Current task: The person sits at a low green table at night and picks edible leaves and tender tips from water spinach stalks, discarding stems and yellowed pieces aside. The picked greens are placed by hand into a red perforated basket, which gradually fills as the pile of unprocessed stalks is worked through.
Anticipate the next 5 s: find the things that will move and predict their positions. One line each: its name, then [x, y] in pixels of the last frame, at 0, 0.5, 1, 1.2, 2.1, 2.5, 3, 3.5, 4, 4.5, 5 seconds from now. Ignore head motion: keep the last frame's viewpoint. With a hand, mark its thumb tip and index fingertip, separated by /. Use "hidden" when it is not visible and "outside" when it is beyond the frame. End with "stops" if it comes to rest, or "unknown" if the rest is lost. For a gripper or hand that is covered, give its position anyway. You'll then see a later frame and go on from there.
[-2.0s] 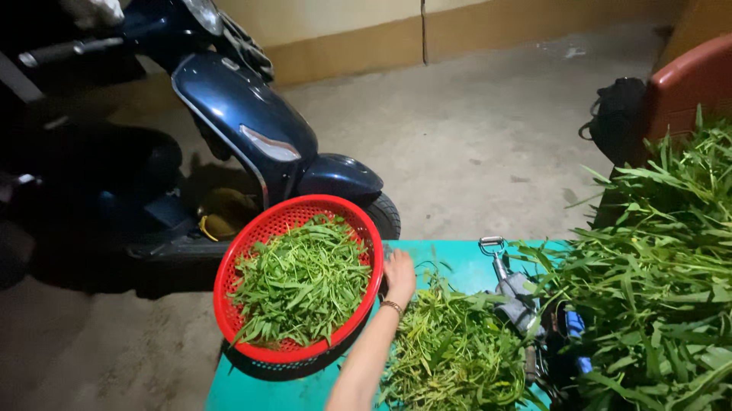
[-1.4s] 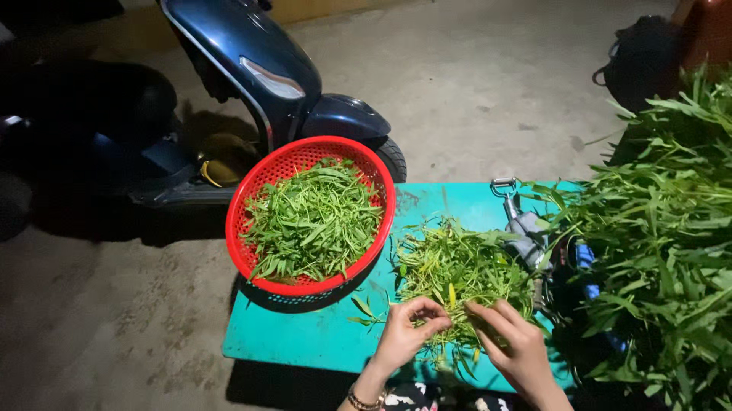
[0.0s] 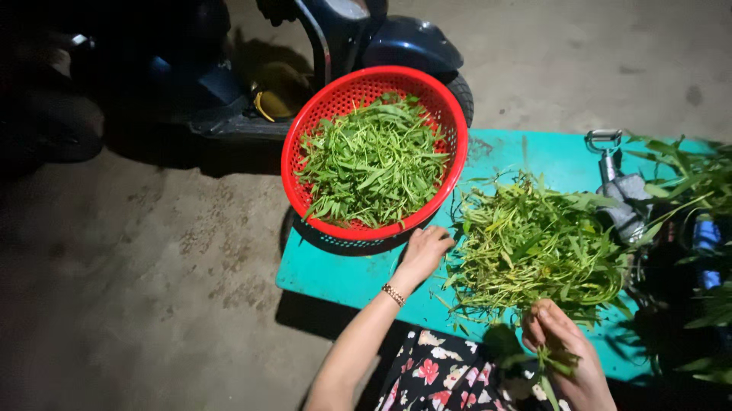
handful of water spinach leaves and tips: [551, 360] [499, 334] [515, 364] [557, 374] [566, 366] [548, 334] [532, 313] [517, 293] [557, 323] [559, 346] [605, 369]
left hand: [444, 246]/[455, 242] [457, 289]/[446, 270] [454, 312]/[453, 300] [438, 284]/[433, 276] [425, 251]/[419, 251] [426, 270]/[422, 270] [431, 284]/[428, 280] [425, 287]/[422, 283] [468, 283]/[470, 271] [526, 317]/[528, 312] [458, 278]/[453, 273]
right hand: [544, 310]/[535, 314] [477, 304]/[473, 285] [514, 319]/[508, 320] [555, 315]/[544, 322] [550, 320]/[550, 325] [528, 302]/[526, 292] [500, 274]/[487, 246] [504, 281]/[505, 270] [566, 279]/[557, 275] [545, 303]/[539, 303] [606, 320]/[596, 318]

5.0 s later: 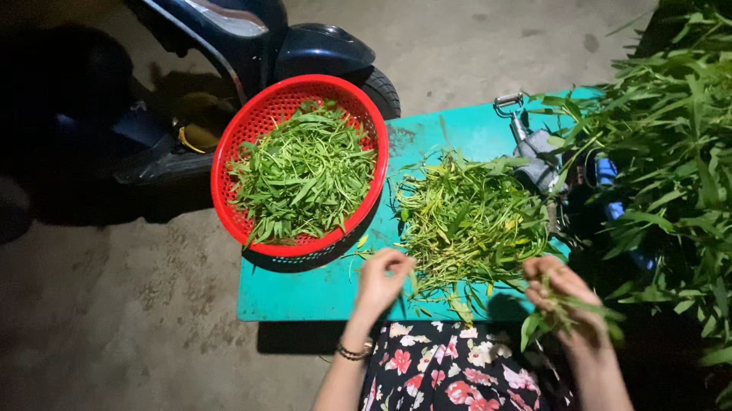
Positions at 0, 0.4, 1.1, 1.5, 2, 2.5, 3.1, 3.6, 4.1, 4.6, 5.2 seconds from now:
handful of water spinach leaves and tips: [557, 314] [560, 327] [517, 323] [531, 331] [515, 316] [489, 301] [525, 308] [553, 307] [517, 318] [478, 320] [551, 306]
left hand: [413, 265]/[407, 261] [447, 283]/[434, 277] [402, 266]/[397, 256] [441, 248]/[439, 247] [386, 266]/[382, 261] [390, 279]/[389, 273] [416, 288]/[410, 270] [448, 278]/[443, 276] [433, 268]/[430, 268] [433, 272]/[436, 275] [429, 269]/[428, 271]
right hand: [549, 269]/[540, 269] [545, 280]/[539, 279] [493, 289]/[493, 290] [511, 293]/[510, 295] [496, 288]/[496, 289] [474, 272]/[474, 262] [503, 281]/[502, 277] [539, 285]/[547, 280] [506, 292]/[514, 292] [472, 294]/[464, 272] [553, 260]/[551, 257]

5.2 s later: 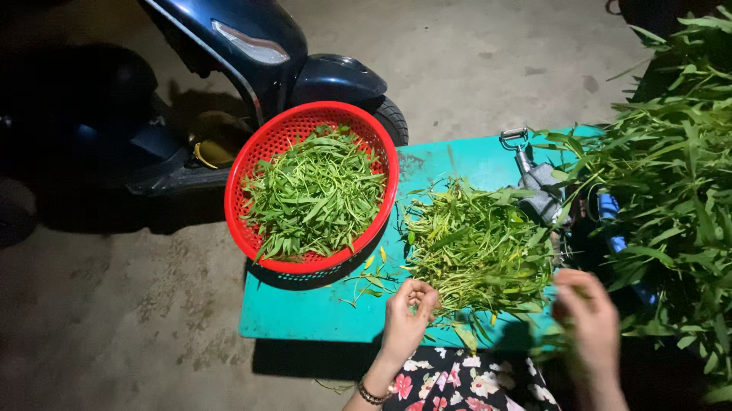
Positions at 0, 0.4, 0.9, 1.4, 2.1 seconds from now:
handful of water spinach leaves and tips: [555, 337] [541, 323] [516, 319] [536, 322] [528, 335]
left hand: [434, 293]/[432, 295] [437, 292]/[431, 292] [437, 296]/[430, 296] [403, 284]/[401, 282] [489, 301]/[485, 289]
right hand: [557, 290]/[555, 287] [530, 281]/[521, 277] [483, 297]/[478, 291] [515, 276]/[510, 276] [517, 292]/[509, 293]

